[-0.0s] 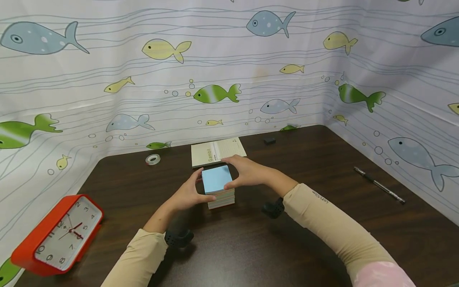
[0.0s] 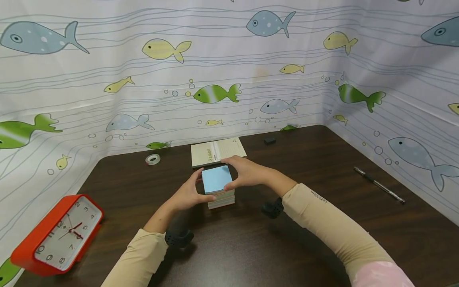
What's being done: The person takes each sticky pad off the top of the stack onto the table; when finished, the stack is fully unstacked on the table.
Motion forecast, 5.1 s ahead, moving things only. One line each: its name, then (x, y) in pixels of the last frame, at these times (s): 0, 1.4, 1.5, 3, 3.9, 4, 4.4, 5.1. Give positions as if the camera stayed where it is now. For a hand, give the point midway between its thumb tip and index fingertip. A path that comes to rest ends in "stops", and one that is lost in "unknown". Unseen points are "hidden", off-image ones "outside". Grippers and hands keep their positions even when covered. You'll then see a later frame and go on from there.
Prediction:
blue sticky note pad: (217, 179) (227, 174) (228, 174) (250, 182) (250, 188) stops
right hand: (218, 175) (229, 173) (230, 173) (252, 181) (245, 179) (242, 178) (227, 176) (214, 182)

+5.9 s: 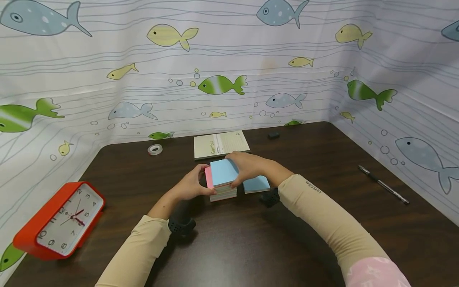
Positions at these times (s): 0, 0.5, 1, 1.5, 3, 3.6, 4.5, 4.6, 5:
blue sticky note pad: (224, 172) (234, 171) (241, 173) (249, 174) (276, 176) (282, 178) (289, 184) stops
right hand: (223, 173) (232, 171) (239, 173) (248, 174) (273, 173) (279, 174) (281, 173) (279, 171) (267, 171)

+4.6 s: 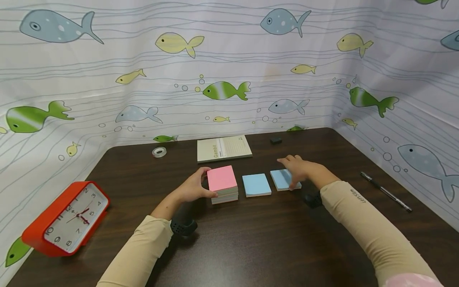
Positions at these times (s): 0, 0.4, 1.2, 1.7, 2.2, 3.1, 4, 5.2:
pink sticky note pad: (222, 179) (222, 179) (222, 179) (222, 179) (220, 179) (231, 177) (261, 178) (292, 174)
right hand: (280, 175) (268, 175) (237, 176) (222, 178) (219, 181) (230, 179) (259, 179) (292, 174)

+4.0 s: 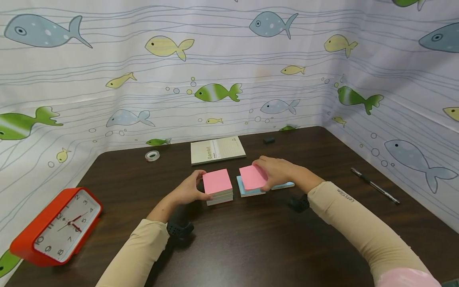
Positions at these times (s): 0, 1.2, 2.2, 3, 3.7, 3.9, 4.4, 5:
pink sticky note pad: (253, 177) (283, 172) (298, 170) (299, 175) stops
right hand: (253, 179) (284, 173) (304, 170) (296, 168) (276, 172) (272, 173) (262, 174) (237, 178)

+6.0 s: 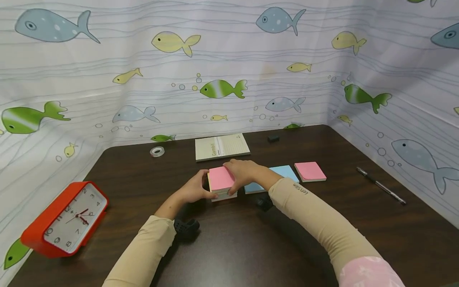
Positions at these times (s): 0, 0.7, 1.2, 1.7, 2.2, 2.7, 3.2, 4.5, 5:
pink sticky note pad: (221, 179) (230, 183) (228, 202) (225, 215) stops
right hand: (221, 181) (229, 185) (228, 205) (225, 218) (223, 210) (222, 185) (221, 175) (221, 183) (223, 183)

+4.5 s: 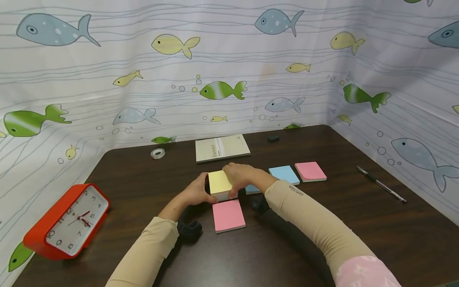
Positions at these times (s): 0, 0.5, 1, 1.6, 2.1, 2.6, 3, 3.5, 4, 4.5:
yellow sticky note pad: (220, 182) (222, 182) (227, 183) (239, 185) (246, 191) (259, 199) (264, 205) stops
right hand: (222, 184) (223, 183) (228, 184) (240, 187) (247, 194) (261, 203) (266, 208) (261, 202) (253, 192) (241, 185)

